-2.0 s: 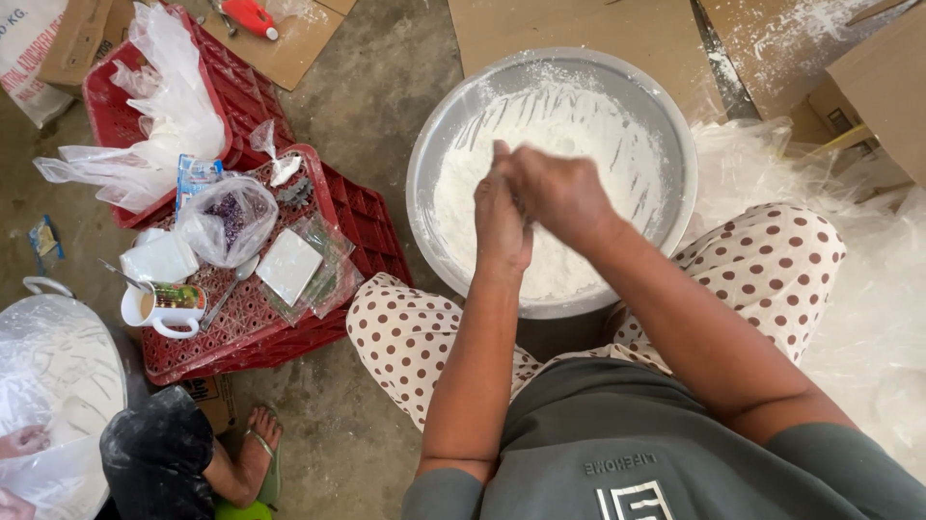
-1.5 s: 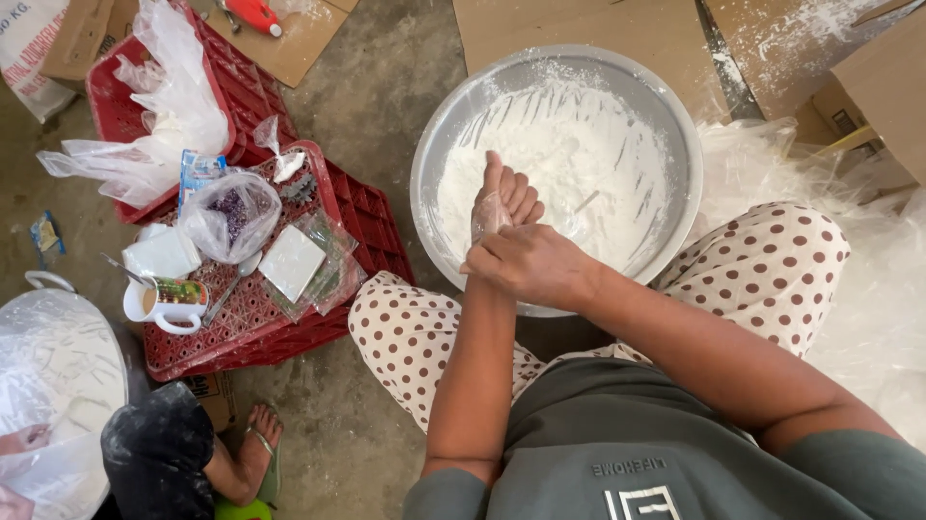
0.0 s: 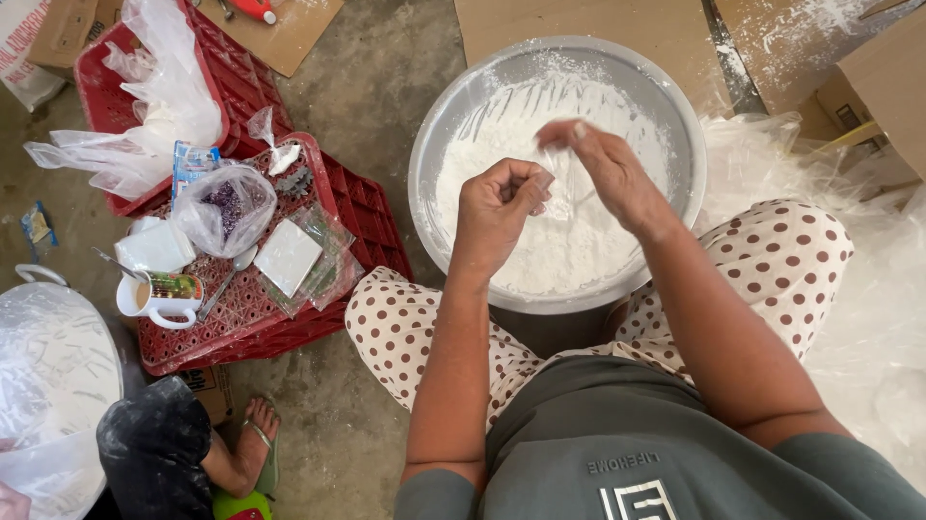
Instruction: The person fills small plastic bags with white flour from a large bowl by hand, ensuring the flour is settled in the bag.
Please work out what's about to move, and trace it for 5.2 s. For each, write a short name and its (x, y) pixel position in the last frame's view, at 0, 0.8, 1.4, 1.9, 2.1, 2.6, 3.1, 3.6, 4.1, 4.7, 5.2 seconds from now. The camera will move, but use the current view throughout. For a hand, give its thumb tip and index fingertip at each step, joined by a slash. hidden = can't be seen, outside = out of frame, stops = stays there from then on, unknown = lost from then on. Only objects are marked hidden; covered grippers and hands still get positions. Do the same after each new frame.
small clear plastic bag: (551, 199) (542, 193) (529, 195) (557, 207) (539, 207) (551, 217) (546, 204) (559, 204) (554, 213) (551, 213) (544, 220)
left hand: (544, 178)/(547, 182) (548, 183)/(531, 187) (521, 188)/(501, 197) (553, 216)/(540, 212) (527, 197)/(513, 199) (541, 212)/(528, 208) (552, 218)/(536, 203) (529, 212)/(561, 209) (530, 220)/(567, 192) (527, 220)/(561, 191) (521, 223)/(554, 189)
right hand: (570, 129)/(548, 138) (552, 172)/(554, 163) (552, 185)/(553, 191) (573, 169)/(574, 174) (551, 197)/(560, 199) (558, 182)/(564, 191) (572, 199)/(571, 186) (576, 204)/(574, 187) (580, 239)/(564, 233) (576, 233)/(560, 223) (566, 243)/(560, 236)

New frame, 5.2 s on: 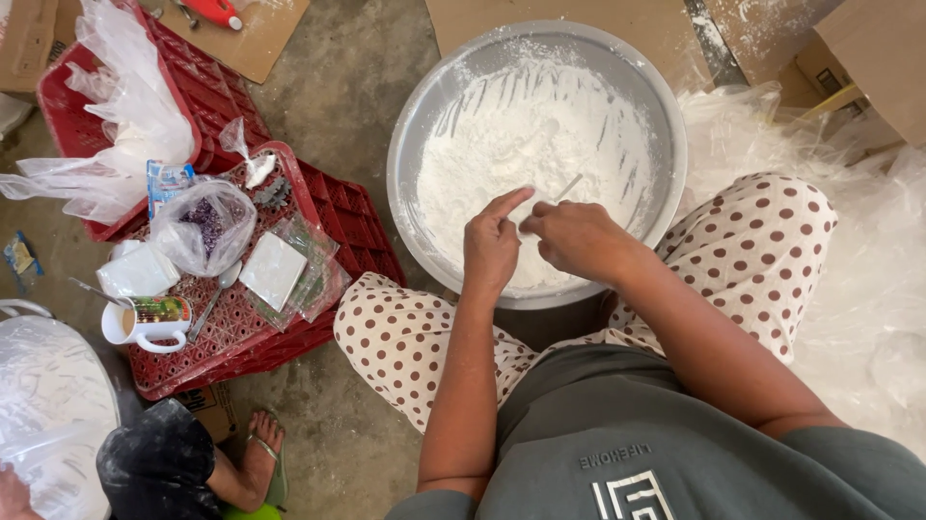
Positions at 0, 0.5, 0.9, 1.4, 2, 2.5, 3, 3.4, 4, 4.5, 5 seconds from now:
small clear plastic bag: (522, 220) (514, 210) (513, 212) (506, 211) (485, 216) (442, 207) (456, 203) (450, 193) (457, 197) (473, 192) (514, 189)
small measuring spoon: (567, 189) (567, 189) (567, 189) (567, 189) (569, 188) (570, 188) (552, 186) (504, 189) (525, 207) (543, 187) (531, 166)
left hand: (500, 225)/(530, 188) (487, 228)/(507, 183) (487, 229)/(507, 185) (481, 232)/(502, 190) (461, 235)/(474, 189) (424, 222)/(424, 181) (436, 203)/(440, 176) (443, 211)/(438, 170) (447, 216)/(446, 173) (465, 215)/(467, 171) (513, 213)/(510, 166)
right hand: (547, 241)/(541, 234) (607, 501)/outside (583, 501)/outside (560, 398)/(564, 422) (572, 216)/(561, 217) (589, 187)/(592, 166) (555, 175)/(552, 178) (514, 181)/(508, 184) (528, 196)/(523, 201) (555, 164)/(551, 172) (547, 145)/(537, 151)

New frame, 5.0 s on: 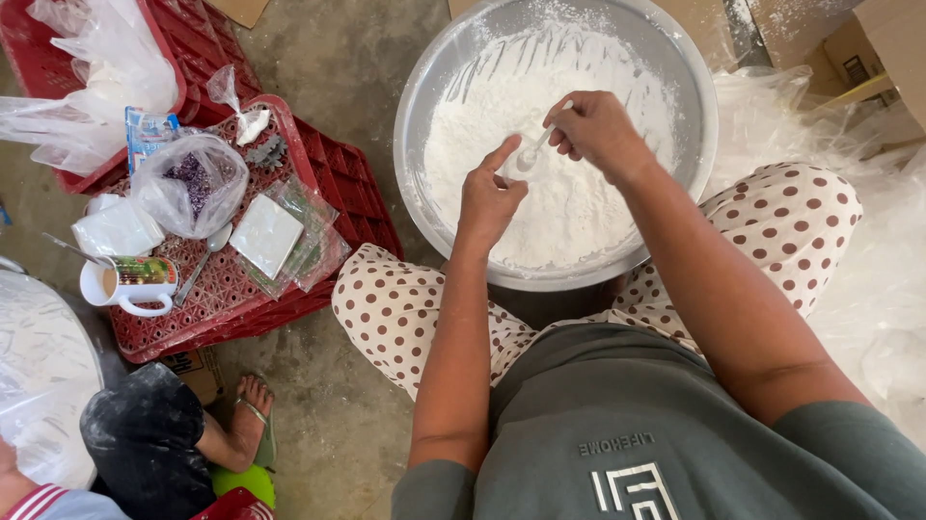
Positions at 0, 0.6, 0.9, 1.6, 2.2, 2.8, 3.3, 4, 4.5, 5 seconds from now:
small clear plastic bag: (521, 165) (493, 166) (469, 159) (463, 164) (474, 168) (514, 169) (505, 167) (521, 171) (524, 173) (514, 165)
small measuring spoon: (540, 142) (550, 121) (536, 153) (525, 180) (538, 179) (534, 145) (531, 143) hidden hidden hidden
left hand: (519, 190)/(518, 141) (492, 187)/(481, 142) (464, 179)/(452, 132) (457, 182)/(450, 139) (464, 189)/(456, 144) (507, 197)/(503, 148) (502, 185)/(492, 139) (511, 182)/(512, 141) (501, 172)/(498, 162) (511, 202)/(489, 142)
right hand: (558, 120)/(547, 125) (563, 109)/(552, 113) (548, 142)/(539, 144) (533, 169)/(527, 176) (548, 161)/(544, 169) (554, 124)/(542, 134) (549, 142)/(535, 134) (530, 155)/(531, 158) (525, 149)/(520, 149) (518, 137)/(509, 142)

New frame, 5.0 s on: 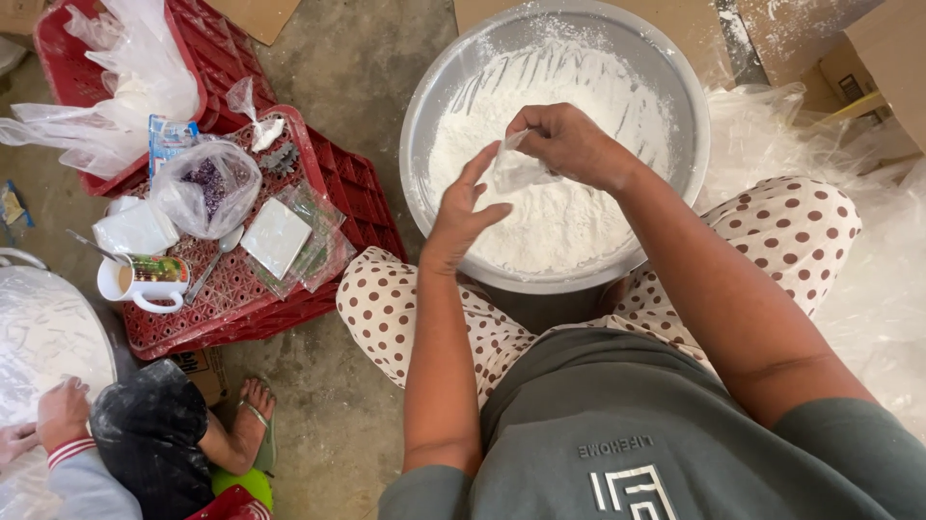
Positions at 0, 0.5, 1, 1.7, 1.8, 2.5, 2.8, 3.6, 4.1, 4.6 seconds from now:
small clear plastic bag: (518, 168) (514, 149) (541, 160) (540, 151) (537, 151) (530, 162) (531, 152) (535, 197) (570, 205) (728, 18)
left hand: (514, 204)/(494, 146) (520, 186)/(513, 189) (534, 191)/(532, 189) (526, 191)/(525, 190) (528, 192)/(528, 191) (544, 196)/(538, 194) (551, 198)/(544, 198) (561, 205)/(566, 229) (593, 196)/(570, 223) (534, 236)/(522, 214)
right hand: (522, 140)/(513, 146) (559, 69)/(551, 71) (556, 95)/(552, 96) (582, 90)/(586, 63) (545, 139)/(545, 89) (573, 107)/(560, 105) (556, 160)/(572, 72) (535, 188)/(526, 195) (555, 182)/(544, 181) outside

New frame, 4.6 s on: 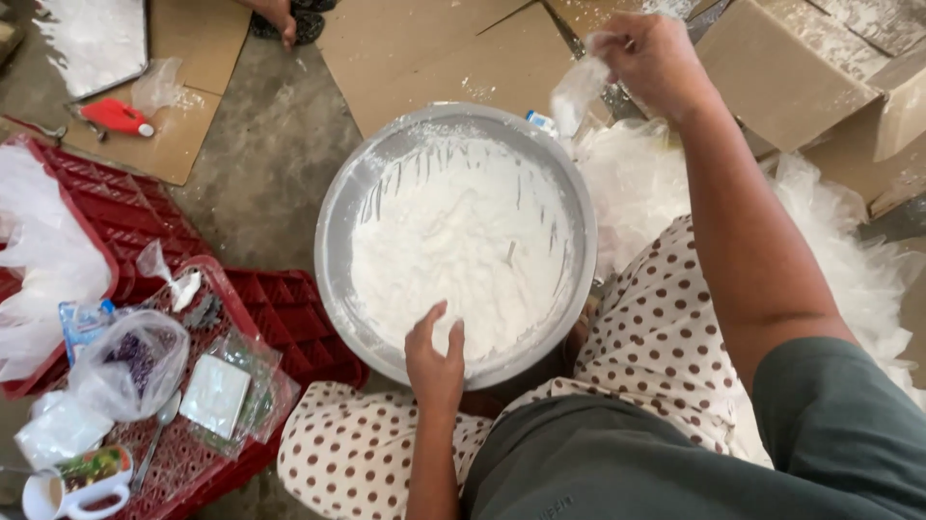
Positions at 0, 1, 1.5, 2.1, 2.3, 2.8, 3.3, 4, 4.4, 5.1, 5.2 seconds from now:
left hand: (460, 328)/(444, 307) (478, 334)/(470, 318) (421, 352)/(406, 334) (195, 450)/(182, 445) (203, 409)/(182, 407) (206, 387)/(202, 382) (198, 390)/(196, 390) (197, 386)/(188, 388) (185, 382)/(170, 400) (198, 387)/(187, 386) (197, 388)/(196, 388)
right hand: (606, 49)/(599, 43) (654, 116)/(630, 106) (536, 163)/(518, 154) (452, 312)/(444, 301) (455, 308)/(447, 298) (467, 286)/(460, 277) (471, 286)/(464, 276) stops

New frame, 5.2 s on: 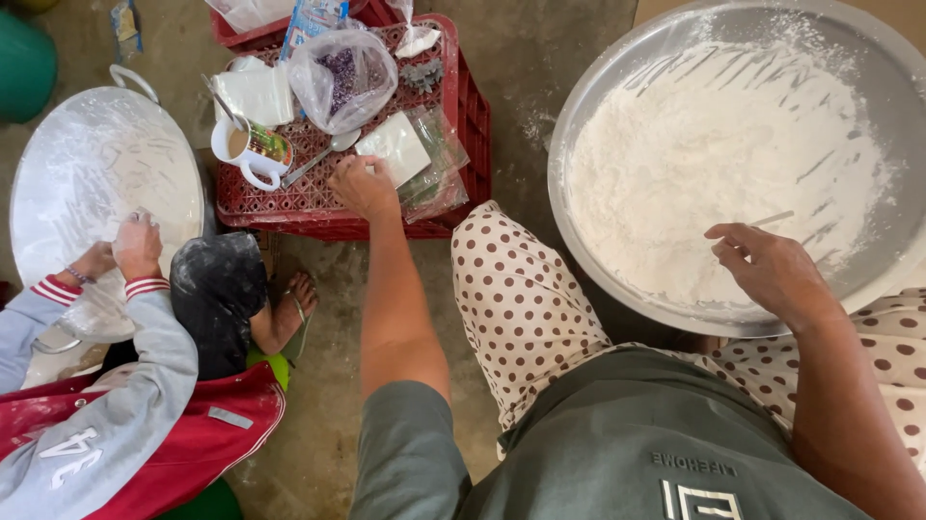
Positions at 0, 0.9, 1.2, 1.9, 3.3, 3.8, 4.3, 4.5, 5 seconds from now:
small clear plastic bag: hidden (362, 149) (373, 182) (360, 114) (704, 166) (684, 196) (639, 154) (573, 186) (491, 315)
small clear plastic bag: hidden hidden hidden hidden hidden (747, 171) outside (909, 88) (792, 140)
left hand: (376, 162)/(377, 162) (369, 166)/(332, 146) (369, 179)/(365, 169) (346, 139)/(339, 125) (664, 106)/(656, 151) (608, 97)/(604, 149) (528, 102)/(539, 142) (488, 138)/(504, 176) (399, 293)/(418, 290)
right hand: (722, 248)/(712, 237) (713, 251)/(703, 238) (709, 253)/(697, 240) (712, 255)/(701, 241) (779, 107)/(743, 137) (802, 102)/(767, 128) outside/(915, 124) (919, 106)/(882, 134) (832, 100)/(809, 124)

